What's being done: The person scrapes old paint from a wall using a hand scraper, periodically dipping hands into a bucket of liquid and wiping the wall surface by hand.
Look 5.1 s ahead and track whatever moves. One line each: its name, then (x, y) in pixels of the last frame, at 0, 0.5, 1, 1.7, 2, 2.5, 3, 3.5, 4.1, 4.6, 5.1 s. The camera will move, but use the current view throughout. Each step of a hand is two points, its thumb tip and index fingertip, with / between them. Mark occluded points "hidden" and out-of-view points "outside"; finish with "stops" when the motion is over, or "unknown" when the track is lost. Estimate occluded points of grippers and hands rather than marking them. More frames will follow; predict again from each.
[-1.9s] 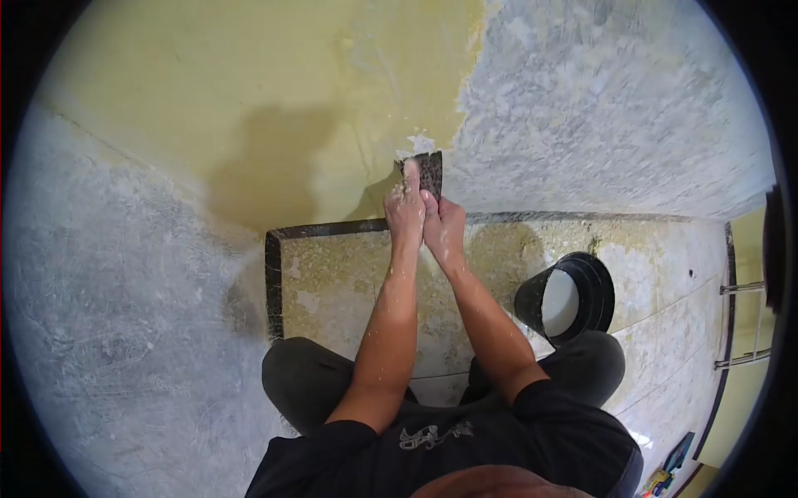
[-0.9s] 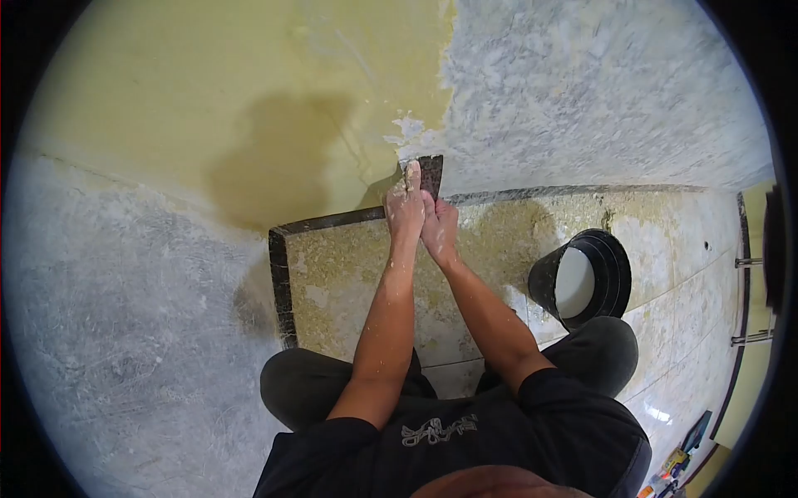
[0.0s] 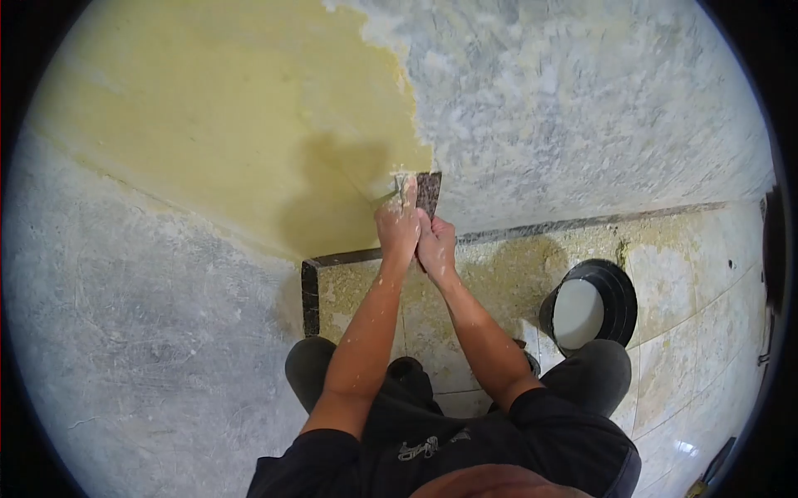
rusty metal paint scraper: (426, 200) (455, 202) (453, 201) (455, 198) (449, 187) (458, 197) (458, 195) (458, 194) (456, 192) stops
left hand: (408, 187)/(409, 206) (441, 193)/(450, 210) (439, 190)/(442, 202) (437, 188)/(445, 193) (429, 175)/(440, 181) (443, 191)/(443, 184) (442, 183)/(454, 203) (445, 183)/(455, 204) (439, 176)/(443, 191) (455, 199)/(446, 172) (447, 191)/(436, 162)
right hand: (422, 209)/(413, 230) (455, 211)/(446, 221) (448, 208)/(443, 226) (446, 205)/(442, 213) (444, 195)/(442, 207) (452, 205)/(447, 221) (455, 205)/(449, 215) (452, 203)/(447, 212) (450, 202)/(442, 209) (452, 197)/(442, 206) (449, 195)/(438, 207)

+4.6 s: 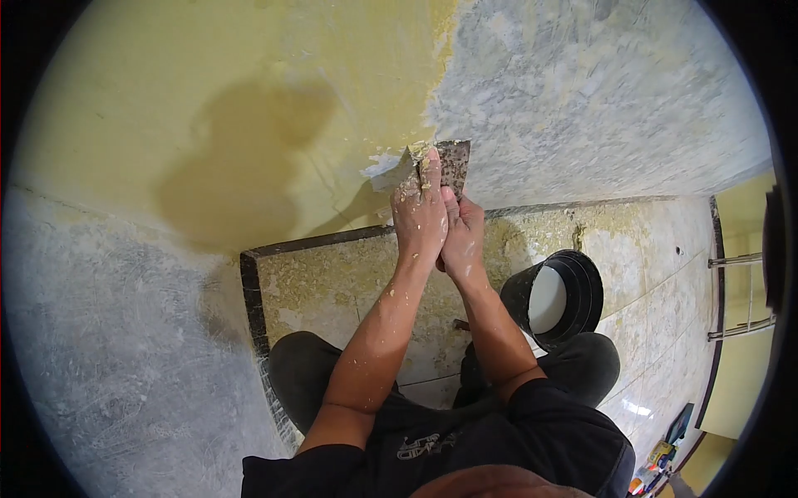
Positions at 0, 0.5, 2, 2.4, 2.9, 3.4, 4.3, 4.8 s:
rusty metal paint scraper: (449, 177) (446, 176) (464, 174) (461, 176) (464, 155) (472, 169) (458, 172) (451, 188)
left hand: (441, 190)/(430, 157) (435, 182)/(424, 145) (452, 173)/(443, 149) (451, 159)/(443, 178) (456, 160)/(439, 142) (462, 151)/(451, 162) (446, 161)/(445, 167) (430, 166)/(438, 179)
right hand: (445, 190)/(427, 198) (440, 186)/(421, 198) (460, 186)/(448, 206) (458, 186)/(443, 207) (456, 170)/(447, 197) (465, 181)/(452, 203) (457, 180)/(441, 199) (447, 197)/(443, 209)

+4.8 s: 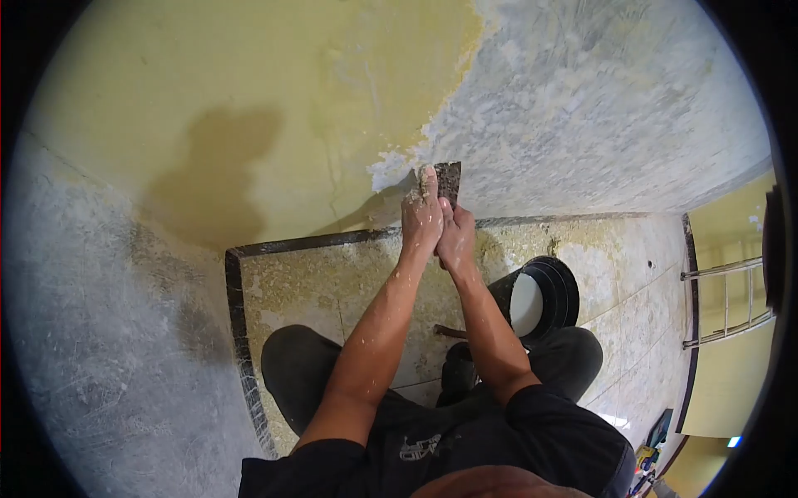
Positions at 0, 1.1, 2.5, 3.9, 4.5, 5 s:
rusty metal paint scraper: (445, 190) (432, 198) (430, 207) (428, 198) (430, 201) (421, 196)
left hand: (430, 168)/(433, 182) (428, 179)/(419, 191) (424, 189)/(413, 200) (419, 201)/(417, 192) (418, 199)/(411, 181) (403, 184)/(412, 195)
right hand: (442, 198)/(436, 210) (428, 206)/(415, 213) (425, 210)/(417, 223) (425, 208)/(412, 214) (425, 209)/(412, 214) (419, 205)/(405, 207)

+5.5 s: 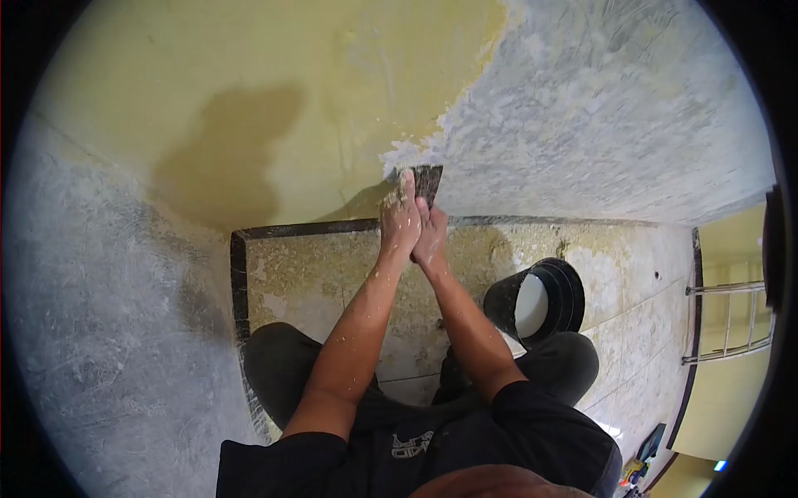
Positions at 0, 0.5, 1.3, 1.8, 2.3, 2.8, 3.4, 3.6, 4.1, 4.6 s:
rusty metal paint scraper: (424, 190) (421, 184) (449, 153) (450, 180) (451, 174) (448, 149) (446, 169) (456, 145) (472, 117) (523, 181)
left hand: (407, 176)/(412, 185) (402, 170)/(409, 181) (440, 179)/(426, 146) (449, 172)/(432, 170) (443, 162)/(435, 167) (435, 136)/(434, 154) (444, 162)/(420, 150) (459, 127)/(430, 139) (479, 105)/(440, 113) (483, 238)/(462, 244)
right hand: (419, 201)/(408, 201) (416, 193)/(407, 195) (445, 162)/(426, 180) (445, 186)/(428, 199) (446, 183)/(428, 198) (447, 171)/(431, 183) (443, 180)/(423, 204) (450, 156)/(429, 181) (474, 138)/(449, 160) (531, 196)/(536, 196)

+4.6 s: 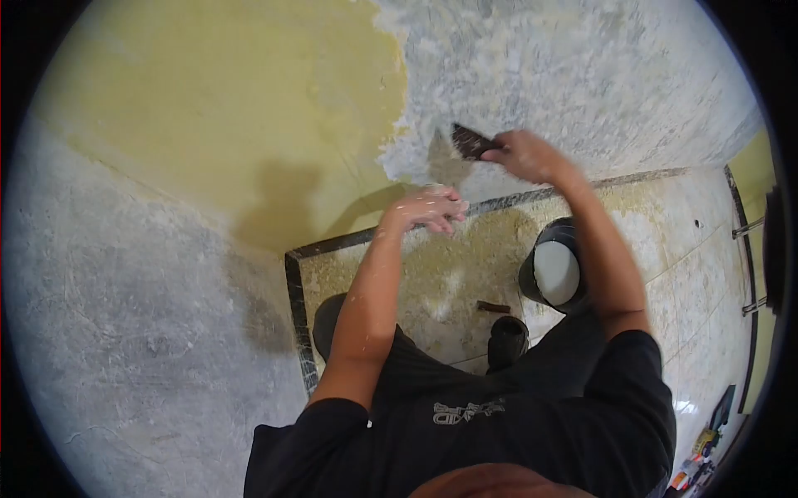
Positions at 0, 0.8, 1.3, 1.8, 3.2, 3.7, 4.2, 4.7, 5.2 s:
rusty metal paint scraper: (480, 146) (549, 271) (580, 200) (444, 205) (435, 191) (429, 198) (426, 168) (432, 163) (431, 158)
left hand: (466, 201)/(458, 214) (422, 208)/(427, 185) (471, 189)/(471, 190) (427, 201)/(443, 197) (419, 190)/(437, 193) (409, 197)/(426, 194) (414, 163)/(416, 165) (416, 150)/(424, 164) (411, 148)/(422, 162)
right hand: (487, 154)/(499, 155) (545, 281)/(543, 276) (584, 204)/(592, 201) (439, 208)/(439, 208) (429, 195)/(433, 201) (424, 198)/(429, 212) (427, 175)/(419, 184) (432, 167)/(421, 168) (431, 160)/(428, 167)

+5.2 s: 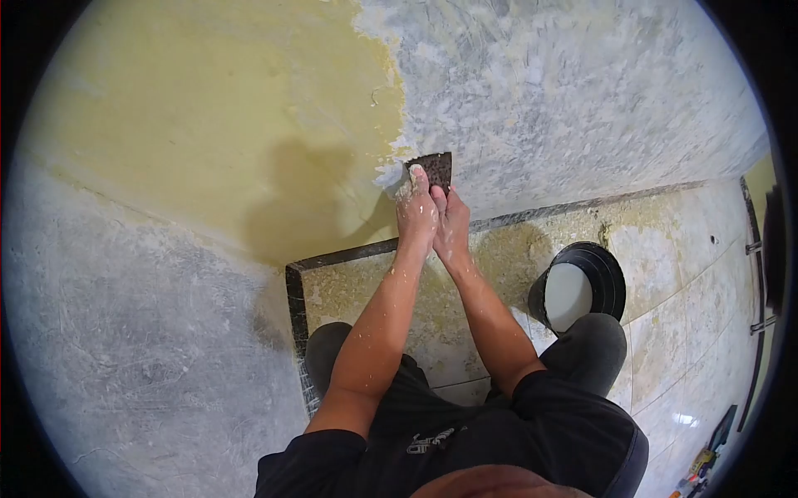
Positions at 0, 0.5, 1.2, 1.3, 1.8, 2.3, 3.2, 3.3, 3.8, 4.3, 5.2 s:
rusty metal paint scraper: (436, 179) (432, 174) (431, 181) (432, 187) (429, 179) (430, 178) (425, 160) (425, 163) (429, 150) (426, 136) (423, 176)
left hand: (413, 168)/(427, 181) (410, 163)/(427, 187) (411, 167)/(416, 174) (412, 171)/(413, 177) (412, 167)/(419, 181) (407, 163)/(416, 171) (403, 145)/(409, 157) (402, 146)/(414, 164) (404, 144)/(419, 158) (399, 122)/(405, 127) (403, 157)/(409, 167)
right hand: (435, 184)/(433, 190) (432, 186)/(433, 200) (427, 187)/(430, 199) (430, 193)/(431, 205) (429, 187)/(427, 192) (428, 186)/(428, 187) (423, 170)/(423, 173) (422, 170)/(422, 180) (425, 163)/(426, 167) (423, 146)/(421, 150) (420, 185)/(421, 186)

